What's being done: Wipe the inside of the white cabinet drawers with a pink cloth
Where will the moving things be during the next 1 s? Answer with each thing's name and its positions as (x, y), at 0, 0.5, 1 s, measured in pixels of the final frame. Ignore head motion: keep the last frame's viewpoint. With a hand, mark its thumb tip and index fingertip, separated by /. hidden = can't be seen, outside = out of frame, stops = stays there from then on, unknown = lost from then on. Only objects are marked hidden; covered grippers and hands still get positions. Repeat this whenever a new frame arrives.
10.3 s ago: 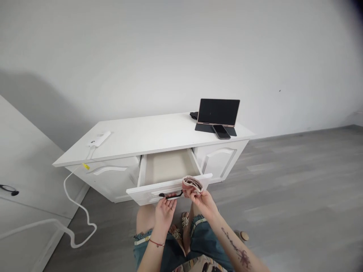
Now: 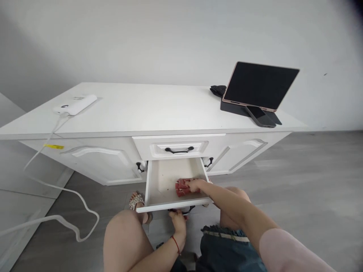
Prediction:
pink cloth: hidden (175, 194) (158, 196)

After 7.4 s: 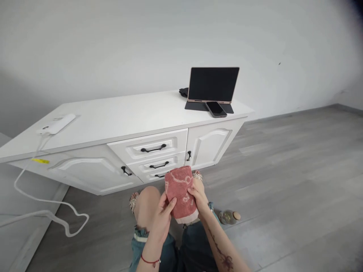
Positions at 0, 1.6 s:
pink cloth: (181, 194) (160, 228)
left hand: (175, 198)/(173, 188) (152, 217)/(157, 207)
right hand: (185, 187)/(184, 183) (161, 211)/(157, 212)

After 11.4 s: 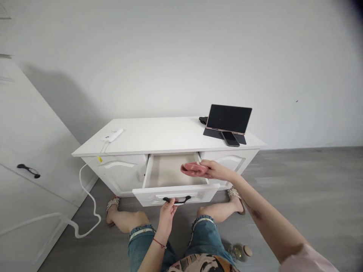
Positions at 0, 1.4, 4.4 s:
pink cloth: (194, 169) (160, 191) hidden
white drawer with black handle: (176, 187) (177, 186) (176, 178)
left hand: (174, 199)/(175, 200) (173, 209)/(167, 204) (171, 188)/(171, 190)
right hand: (203, 172)/(197, 173) (161, 205)/(156, 198) unknown

